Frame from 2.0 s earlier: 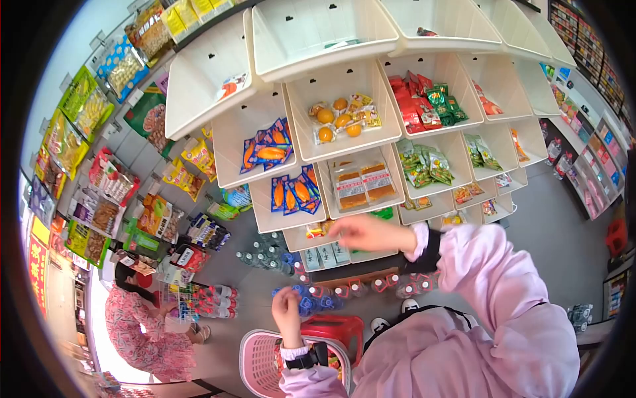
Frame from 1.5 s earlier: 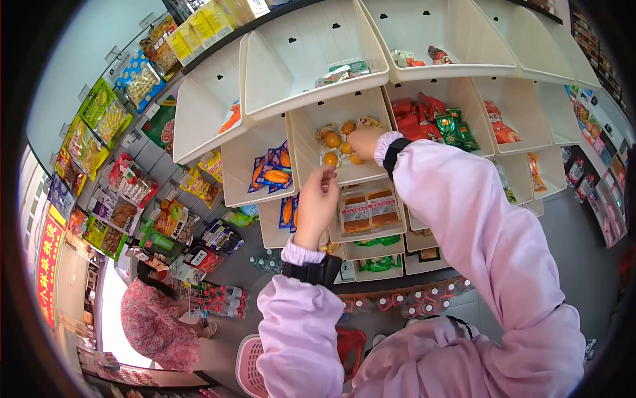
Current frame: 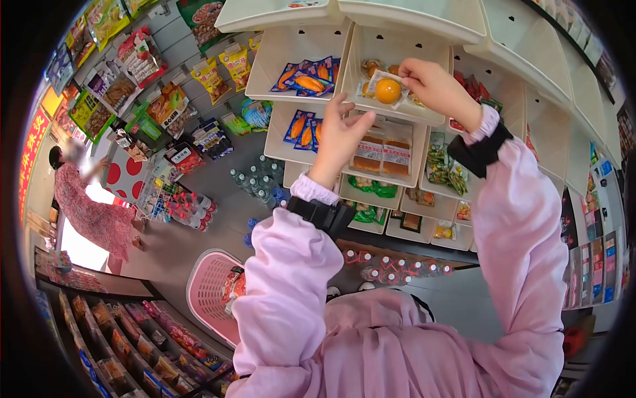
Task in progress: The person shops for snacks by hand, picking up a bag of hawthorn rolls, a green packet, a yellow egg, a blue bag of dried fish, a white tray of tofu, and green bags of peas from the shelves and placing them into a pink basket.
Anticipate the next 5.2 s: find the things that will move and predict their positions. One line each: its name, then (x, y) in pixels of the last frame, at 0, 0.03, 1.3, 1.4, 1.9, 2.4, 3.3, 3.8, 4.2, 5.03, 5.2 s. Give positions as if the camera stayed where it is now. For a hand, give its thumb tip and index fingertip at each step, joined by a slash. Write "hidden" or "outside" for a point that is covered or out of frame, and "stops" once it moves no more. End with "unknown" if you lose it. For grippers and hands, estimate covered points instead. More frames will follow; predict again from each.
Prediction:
yellow egg in clear wrapper: (388, 91) (386, 94) (246, 316) (247, 317) hidden hidden hidden hidden hidden hidden hidden
blue dried fish packet: (309, 84) (309, 84) (309, 84) (309, 84) (309, 84) (309, 84) (309, 84) (312, 85) (311, 88) (274, 89) (273, 114)
left hand: (371, 114)/(344, 95) (366, 118)/(343, 100) (242, 315)/(247, 312) (243, 316)/(246, 314) (244, 310)/(244, 308) (289, 251)/(289, 243) (400, 141)/(411, 128) (302, 80)/(302, 74) (303, 85)/(298, 76) (284, 94)/(282, 83) (289, 120)/(286, 107)
right hand: (406, 79)/(404, 75) (404, 86)/(403, 82) (248, 308)/(245, 306) (257, 311)/(255, 310) (301, 264)/(295, 264) (370, 237)/(360, 235) (421, 138)/(407, 128) (319, 62)/(318, 60) (321, 85)/(321, 83) (308, 99)/(295, 80) (314, 126)/(301, 109)

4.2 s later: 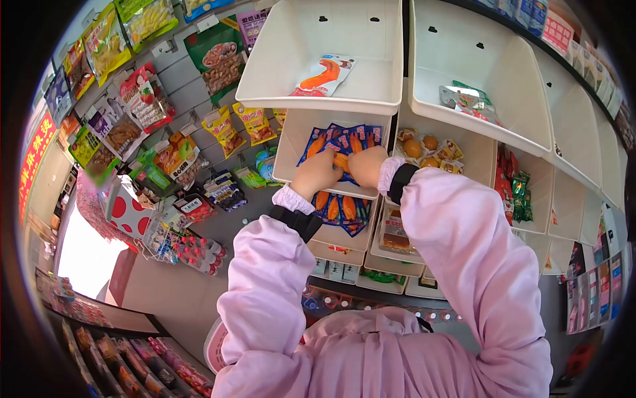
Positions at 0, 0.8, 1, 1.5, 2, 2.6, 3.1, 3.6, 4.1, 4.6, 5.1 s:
blue dried fish packet: (342, 162) (309, 180) (308, 210) (330, 290) (308, 342) (285, 368) (272, 343) stops
blue dried fish packet: hidden (341, 160) (341, 160) (341, 160) (341, 160) (341, 160) (341, 160) (340, 161) (339, 152) (332, 149) (336, 134)
left hand: (339, 170)/(332, 156) (330, 201)/(323, 180) (336, 233)/(330, 214) (342, 306)/(339, 292) (313, 357)/(306, 346) (284, 374)/(284, 368) (262, 350)/(261, 349) (299, 201)/(297, 187) (349, 179)/(341, 165) (329, 167)/(321, 147) (318, 143)/(316, 140)
right hand: (360, 171)/(359, 167) (365, 222)/(350, 200) (369, 250)/(356, 234) (380, 318)/(369, 304) (332, 358)/(323, 347) (300, 372)/(298, 370) (311, 333)/(305, 331) (352, 175)/(347, 165) (357, 177)/(353, 164) (333, 162)/(342, 148) (337, 165)/(338, 152)

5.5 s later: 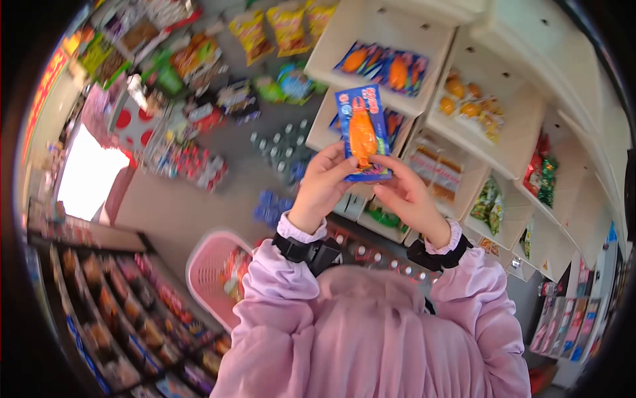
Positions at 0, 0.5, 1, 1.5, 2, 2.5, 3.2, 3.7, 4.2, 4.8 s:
blue dried fish packet: (363, 134) (277, 266) (254, 311) hidden hidden hidden hidden (244, 299) stops
blue dried fish packet: (399, 72) (399, 72) (399, 72) (399, 72) (400, 67) (382, 65) (373, 49) (282, 256) (271, 303) (278, 299)
left hand: (354, 160)/(360, 144) (277, 282)/(278, 273) (252, 313)/(252, 309) (253, 204)/(254, 194) (379, 70)/(382, 59) (394, 73)/(389, 72) (360, 47)/(362, 51) (272, 276)/(275, 274) (271, 319)/(269, 317) (277, 262)/(272, 252)
right hand: (377, 190)/(374, 158) (293, 277)/(283, 263) (286, 301)/(283, 299) (335, 174)/(328, 164) (403, 93)/(401, 93) (392, 99)/(392, 100) (403, 97)/(403, 102) (289, 274)/(288, 273) (295, 313)/(295, 306) (352, 248)/(346, 242)

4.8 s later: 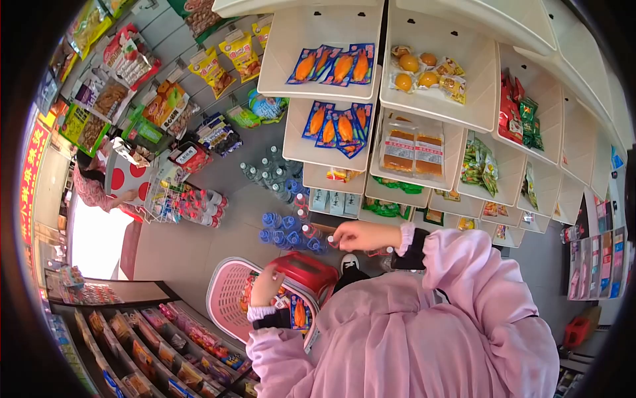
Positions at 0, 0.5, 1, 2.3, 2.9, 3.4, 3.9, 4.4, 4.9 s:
blue dried fish packet: (345, 128) (345, 126) (342, 129) (283, 315) hidden hidden hidden hidden hidden
blue dried fish packet: (329, 130) (329, 130) (329, 130) (329, 130) (329, 130) (330, 129) (329, 129) (324, 202) (290, 309)
left hand: (283, 275)/(277, 267) (326, 138)/(324, 130) (335, 131)/(337, 132) (267, 322)/(268, 318) (259, 203)/(258, 194) (323, 144)/(324, 133) (311, 141)/(306, 126) (310, 209)/(320, 206) (288, 314)/(292, 312)
right hand: (344, 245)/(339, 240) (340, 140)/(340, 130) (343, 137)/(344, 127) (302, 296)/(297, 294) (330, 142)/(331, 136) (330, 143)/(327, 138) (326, 138)/(322, 136) (339, 220)/(328, 217) (312, 314)/(302, 306)

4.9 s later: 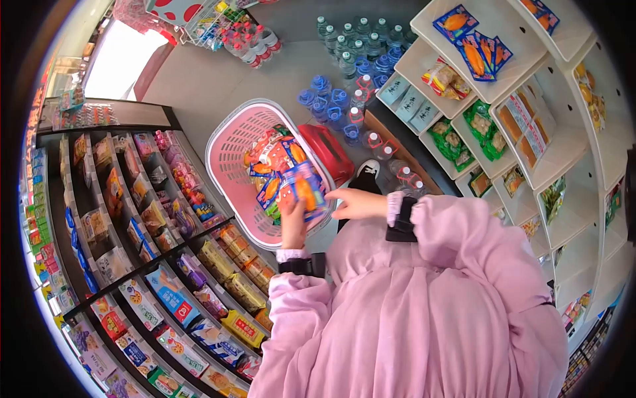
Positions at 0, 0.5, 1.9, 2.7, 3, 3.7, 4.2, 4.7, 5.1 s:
blue dried fish packet: (305, 191) (279, 192) hidden hidden hidden hidden hidden hidden hidden
blue dried fish packet: (474, 59) (474, 59) (464, 61) (342, 129) (275, 159) hidden hidden hidden hidden
white tray of brown tofu: (535, 137) (535, 137) (535, 137) (535, 137) (535, 137) (535, 137) (536, 143) (542, 149) (499, 164)
left hand: (303, 198)/(308, 196) (282, 198)/(283, 197) (469, 63)/(473, 57) (330, 131)/(331, 116) (287, 168)/(283, 158) (354, 97)/(353, 89) (529, 141)/(530, 129) (540, 141)/(539, 141) (497, 166)/(499, 163)
right hand: (335, 214)/(327, 198) (392, 183)/(386, 177) (486, 57)/(491, 52) (359, 131)/(354, 114) (335, 171)/(333, 155) (534, 155)/(531, 145) (532, 174)/(533, 171) (543, 182)/(547, 179) (508, 195)/(502, 192)

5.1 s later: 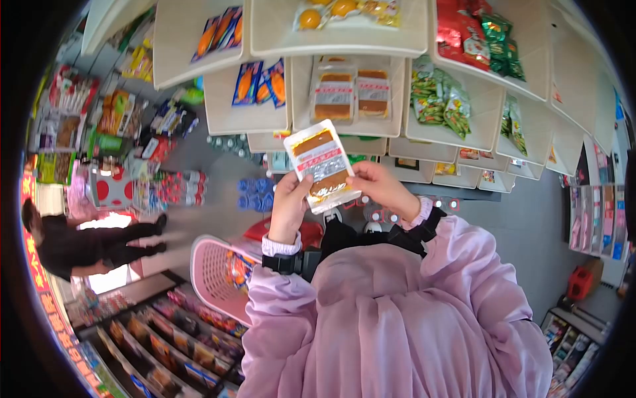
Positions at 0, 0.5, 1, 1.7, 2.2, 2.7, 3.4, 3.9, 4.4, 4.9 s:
white tray of brown tofu: (322, 166) (297, 247) (250, 281) (253, 285) hidden hidden hidden hidden hidden hidden
white tray of brown tofu: (334, 96) (334, 96) (334, 96) (334, 96) (334, 96) (337, 91) (341, 94) (342, 95) (356, 139) (377, 182)
left hand: (310, 176)/(316, 168) (292, 258)/(294, 250) (250, 293)/(250, 284) (244, 256)/(239, 247) (324, 150)/(322, 134) (333, 106)/(322, 88) (330, 98)/(319, 82) (332, 96)/(337, 90) (343, 141)/(352, 131) (368, 187)/(372, 174)
right hand: (348, 181)/(345, 182) (313, 255)/(313, 253) (272, 289)/(270, 286) (304, 248)/(301, 241) (375, 194)/(368, 185) (351, 123)/(352, 110) (353, 115)/(358, 105) (359, 113)/(370, 98) (383, 158)/(376, 156) (401, 201)/(397, 199)

